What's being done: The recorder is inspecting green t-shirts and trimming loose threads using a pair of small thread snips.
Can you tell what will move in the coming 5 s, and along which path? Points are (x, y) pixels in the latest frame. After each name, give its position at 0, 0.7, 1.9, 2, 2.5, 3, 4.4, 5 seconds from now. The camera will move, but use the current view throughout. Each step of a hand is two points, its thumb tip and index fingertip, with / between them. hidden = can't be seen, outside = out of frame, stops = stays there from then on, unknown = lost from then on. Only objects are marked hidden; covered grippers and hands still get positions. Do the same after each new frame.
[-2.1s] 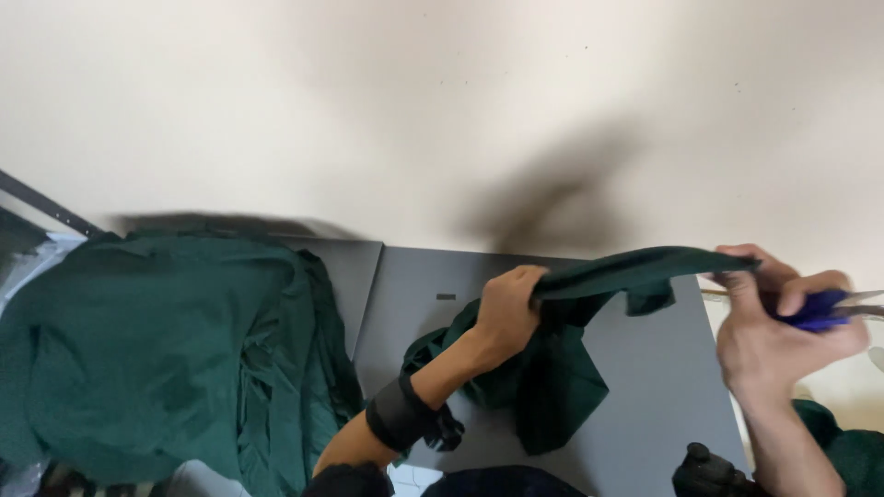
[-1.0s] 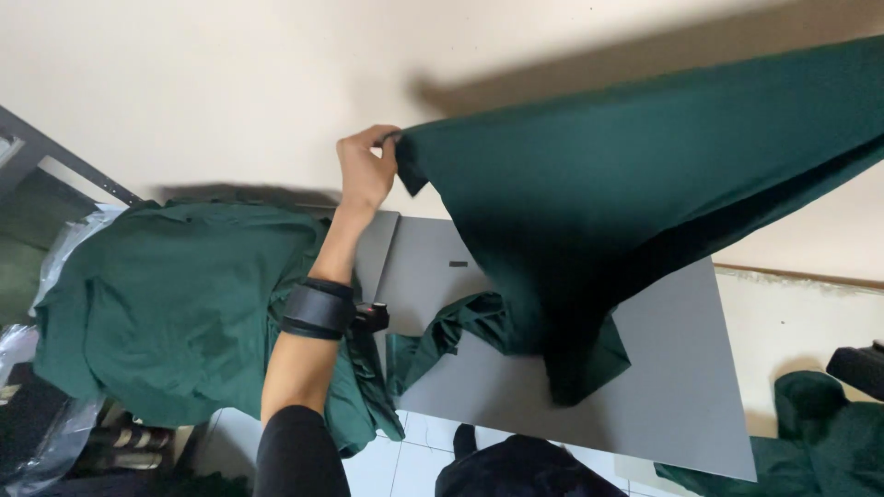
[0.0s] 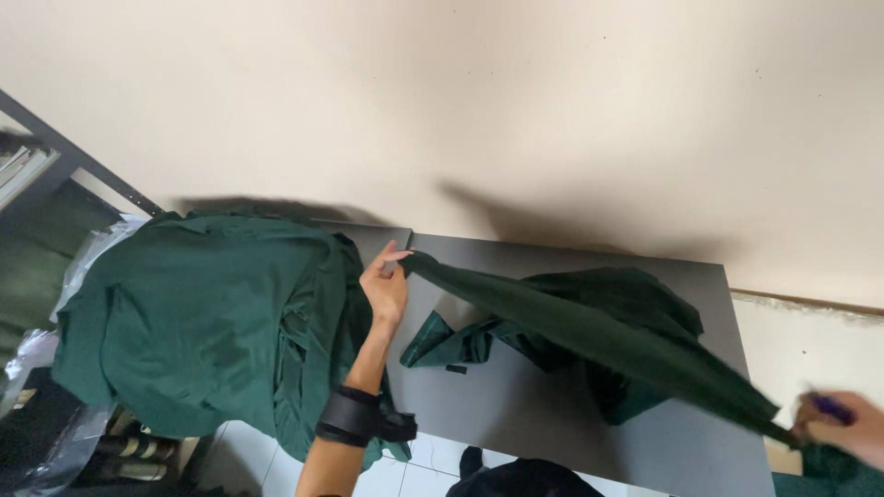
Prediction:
dark green t-shirt: (601, 331) (589, 362) (597, 364) (592, 363) (593, 369) (585, 372) (613, 368) (610, 367)
blue thread snips: (829, 407) (634, 337) (581, 258) (589, 255) (590, 258) (595, 263) (621, 265) (630, 270)
left hand: (403, 260)/(407, 252) (445, 284)/(457, 278) (482, 302)/(464, 297) (495, 302)/(474, 295) (514, 303)/(517, 284) (512, 306)/(519, 281) (556, 325)/(547, 312) (545, 301)/(544, 292)
right hand: (792, 420)/(798, 420) (621, 342)/(638, 351) (547, 270)/(570, 275) (554, 264)/(580, 270) (555, 272)/(580, 277) (554, 278)/(585, 276) (585, 277)/(609, 282) (588, 282)/(614, 289)

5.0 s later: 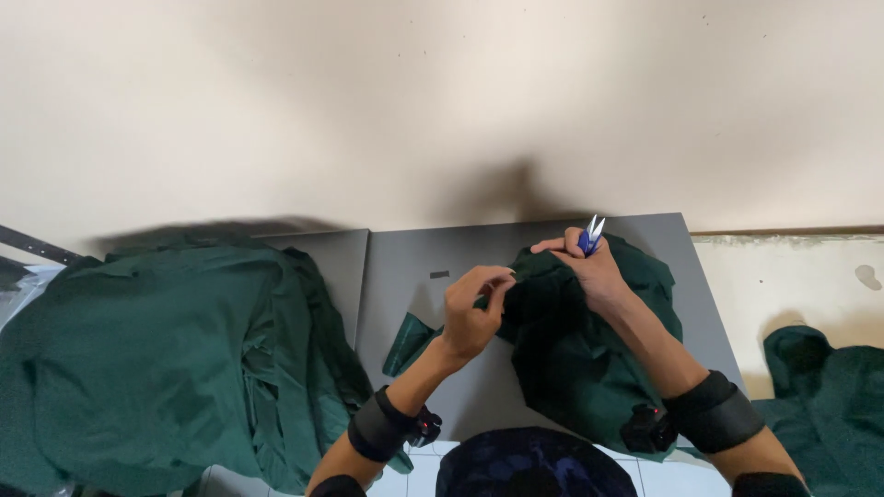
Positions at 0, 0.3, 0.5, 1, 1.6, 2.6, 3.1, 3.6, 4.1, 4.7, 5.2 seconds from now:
dark green t-shirt: (580, 338) (580, 338) (581, 340) (582, 341) (584, 344) (576, 346) (580, 348) (557, 323) (604, 325) (585, 303) (622, 139)
blue thread snips: (590, 237) (582, 247) (580, 250) (589, 254) (561, 277) (576, 258) (591, 240) (631, 238) (656, 169) (659, 159) (668, 95)
loose green thread: hidden hidden hidden hidden hidden hidden hidden hidden (609, 149) (616, 150) (631, 92)
left hand: (511, 281)/(509, 272) (528, 281)/(516, 253) (521, 279)/(506, 250) (480, 262)/(470, 250) (528, 269)/(514, 257) (536, 281)/(539, 267) (522, 247)/(527, 247) (524, 216)/(528, 216) (592, 146)/(596, 151) (607, 135)/(614, 136) (612, 87)/(610, 98)
right hand: (550, 253)/(576, 258) (542, 259)/(572, 263) (542, 261)/(576, 271) (545, 277)/(582, 273) (521, 278)/(558, 286) (539, 254)/(566, 268) (590, 225)/(587, 234) (614, 244)/(614, 215) (695, 164)/(636, 160) (709, 148)/(640, 155) (712, 82)/(646, 96)

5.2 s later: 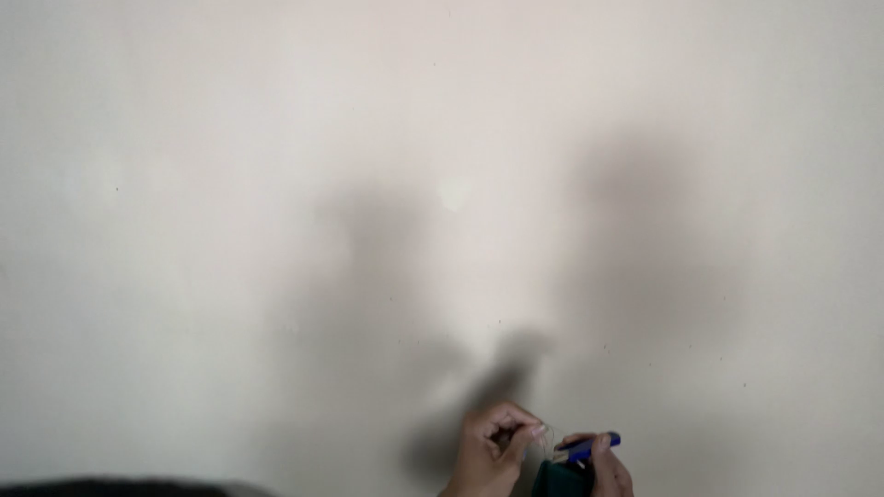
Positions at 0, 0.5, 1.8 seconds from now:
dark green t-shirt: (562, 480) outside outside
blue thread snips: (584, 447) (597, 488) (621, 438)
loose green thread: (548, 435) (567, 464) hidden
left hand: (537, 431)/(536, 437) (560, 458)/(559, 464) unknown
right hand: (608, 440)/(571, 448) (617, 470)/(576, 483) (641, 426)/(607, 435)

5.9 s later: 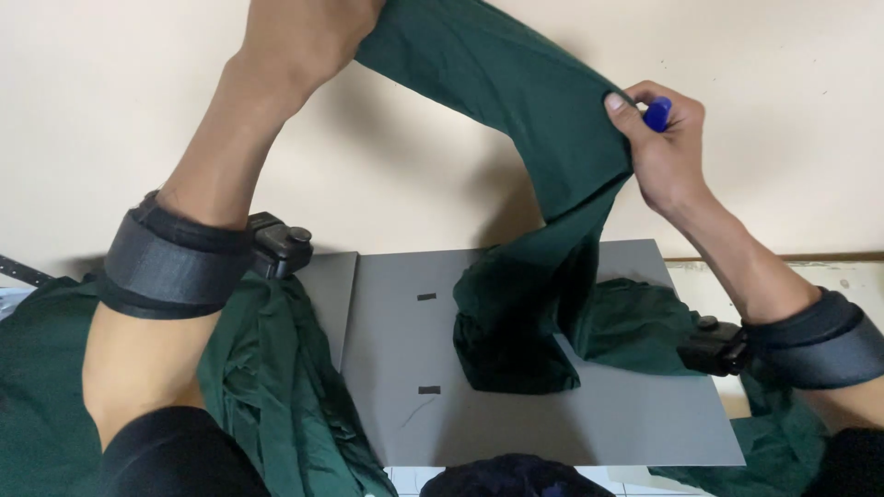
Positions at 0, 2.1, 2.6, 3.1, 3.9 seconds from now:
dark green t-shirt: (552, 248) (526, 294) (515, 288) (562, 232) (555, 201)
blue thread snips: (656, 115) hidden (596, 189) (719, 93) (826, 47)
left hand: outside/(373, 11) (413, 238)/(422, 236) (520, 168)/(526, 173) (469, 193)/(458, 198) (378, 148)/(394, 128)

